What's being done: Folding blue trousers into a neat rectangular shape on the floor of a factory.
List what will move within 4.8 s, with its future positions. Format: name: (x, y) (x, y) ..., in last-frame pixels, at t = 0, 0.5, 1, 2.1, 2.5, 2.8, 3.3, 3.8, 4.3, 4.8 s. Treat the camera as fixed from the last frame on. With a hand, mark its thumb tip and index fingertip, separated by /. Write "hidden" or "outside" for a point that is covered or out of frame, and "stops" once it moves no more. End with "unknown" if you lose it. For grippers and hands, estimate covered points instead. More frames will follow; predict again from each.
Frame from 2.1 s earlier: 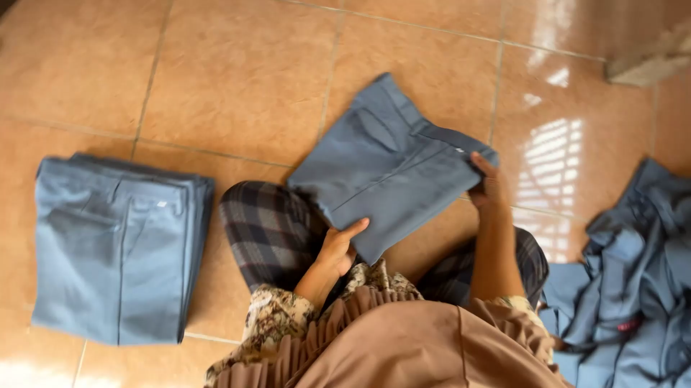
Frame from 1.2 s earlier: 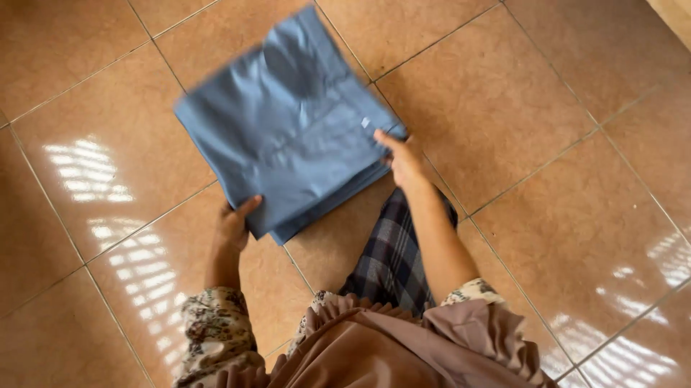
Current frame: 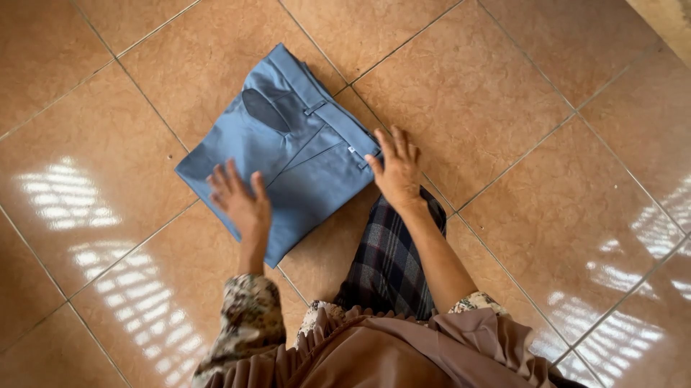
left hand: (259, 174)/(230, 160) (424, 156)/(416, 127) (526, 211)/(534, 186) outside outside outside outside outside outside outside
right hand: (366, 153)/(376, 128) (447, 163)/(468, 144) (545, 233)/(574, 228) outside outside outside outside outside outside outside

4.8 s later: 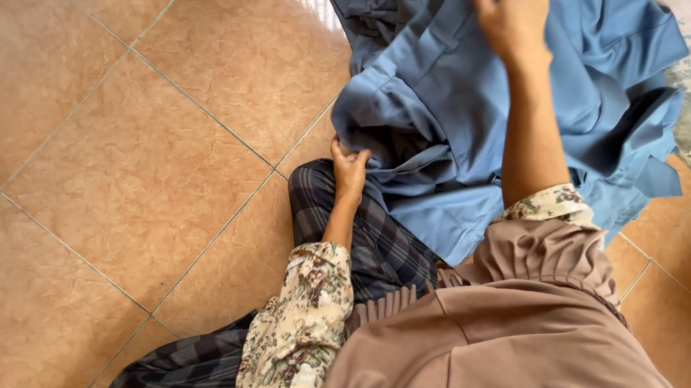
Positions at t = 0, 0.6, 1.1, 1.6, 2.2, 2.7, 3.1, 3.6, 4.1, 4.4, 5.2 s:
blue trousers with flap pocket: (448, 102) (437, 107) (422, 99) (363, 143) (346, 170) (264, 160) (179, 162) (214, 176) (220, 184) (170, 145) (169, 237)
left hand: (365, 154)/(339, 134) (377, 166)/(362, 146) (344, 119)/(332, 118) (178, 138)/(156, 130) (210, 213)/(200, 164) (106, 239)/(89, 218) (68, 255)/(43, 236) (70, 279)/(51, 265) (68, 276)/(45, 268) (48, 259)/(17, 248) outside
right hand: (474, 28)/(484, 2) (432, 81)/(451, 44) (446, 20)/outside (260, 112)/(238, 114) (204, 212)/(207, 204) (281, 165)/(271, 170) (219, 85)/(201, 86) (242, 184)/(246, 169) (267, 134)/(273, 133) (264, 77)/(260, 77) (188, 263)/(193, 260)

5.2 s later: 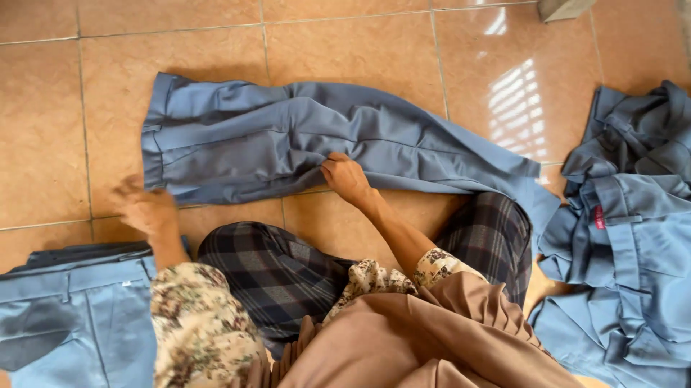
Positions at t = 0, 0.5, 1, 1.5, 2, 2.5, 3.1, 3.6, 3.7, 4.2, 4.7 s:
blue trousers with flap pocket: (329, 140) (303, 148) (222, 161) (218, 155) (217, 154) (223, 164) (222, 167) (224, 169) (229, 166) (249, 163) (237, 185)
left hand: (151, 190)/(118, 178) (255, 160)/(252, 171) (159, 205)/(148, 219) (287, 188)/(285, 170) (253, 161)/(255, 158) (290, 215)/(291, 214) (297, 215)/(293, 212) (300, 205)/(289, 174) (303, 202)/(293, 172) (347, 189)/(338, 166) (332, 172)/(329, 151)
right hand: (322, 169)/(325, 169) (316, 189)/(310, 187) (358, 209)/(353, 191) (408, 134)/(428, 121) (435, 95)/(440, 94) (446, 184)/(447, 170) (430, 166)/(451, 163) (427, 162)/(429, 151) (444, 162)/(443, 144) (461, 160)/(472, 139) (372, 169)/(377, 147)

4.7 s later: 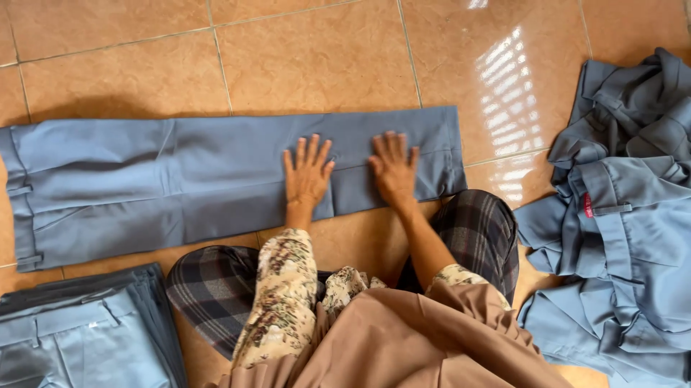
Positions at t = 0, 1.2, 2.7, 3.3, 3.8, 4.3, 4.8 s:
blue trousers with flap pocket: (238, 180) (283, 160) (284, 178) (279, 177) (287, 167) (363, 146) (325, 157)
left hand: (331, 163)/(327, 142) (371, 174)/(356, 154) (344, 185)/(329, 165) (336, 186)/(321, 165) (332, 188)/(315, 171) (415, 165)/(404, 150) (252, 171)/(255, 190)
right hand: (370, 158)/(375, 136) (491, 117)/(497, 95) (420, 155)/(436, 140) (422, 149)/(440, 129) (440, 155)/(439, 147) (431, 129)/(439, 103) (302, 181)/(310, 152)

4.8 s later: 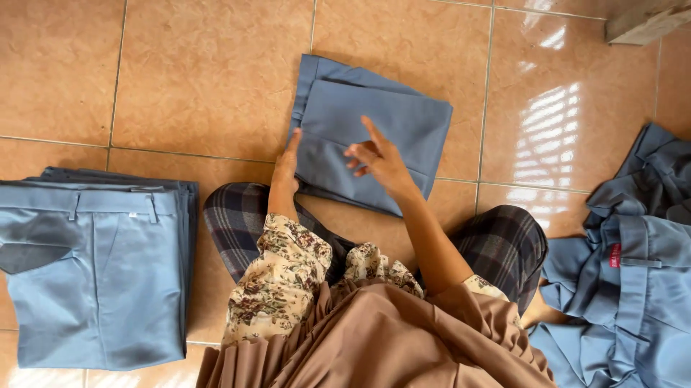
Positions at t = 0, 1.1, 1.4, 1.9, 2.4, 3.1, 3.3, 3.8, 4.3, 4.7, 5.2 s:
blue trousers with flap pocket: (369, 135) (374, 147) (374, 147) (374, 147) (375, 148) (372, 149) (373, 147) (373, 143) (373, 143) (373, 143) (381, 141)
left hand: (299, 128)/(292, 148) (353, 168)/(339, 148) (347, 163)/(333, 144) (344, 163)/(332, 142) (345, 162)/(334, 140) (343, 164)/(333, 142) (343, 164)/(332, 142) (341, 165)/(329, 144) (343, 164)/(331, 145) (333, 161)/(312, 142) (337, 167)/(308, 165)
right hand: (351, 148)/(363, 122) (358, 178)/(363, 155) (416, 163)/(430, 144) (361, 148)/(368, 121) (443, 90)/(439, 76) (436, 96)/(448, 93) (435, 78)/(452, 87) (391, 138)/(403, 111) (407, 176)/(420, 152) (422, 184)/(434, 161) (392, 213)/(409, 166)

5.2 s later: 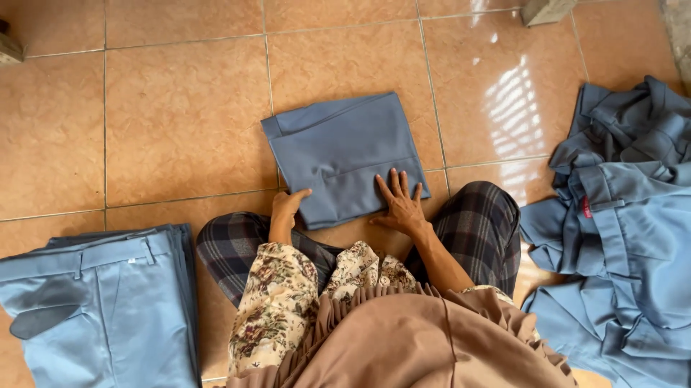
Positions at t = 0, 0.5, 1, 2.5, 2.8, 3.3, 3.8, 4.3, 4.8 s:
blue trousers with flap pocket: (348, 160) (298, 177) (343, 143) (349, 162) (353, 163) (355, 156) (353, 155) (353, 158) (343, 176)
left hand: (312, 191)/(286, 195) (295, 176)/(268, 173) (298, 166)/(276, 160) (296, 182)/(290, 186) (295, 184)/(292, 187) (312, 208)/(298, 214) (306, 221)/(301, 222) (377, 213)/(373, 225) (353, 234)/(343, 237)
right hand: (371, 223)/(378, 177) (371, 222)/(363, 220) (382, 188)/(388, 181) (406, 167)/(409, 168) (420, 167)/(423, 170) (423, 187)/(425, 188) (423, 198)/(426, 195) (403, 214)/(408, 209) (403, 164)/(406, 171)

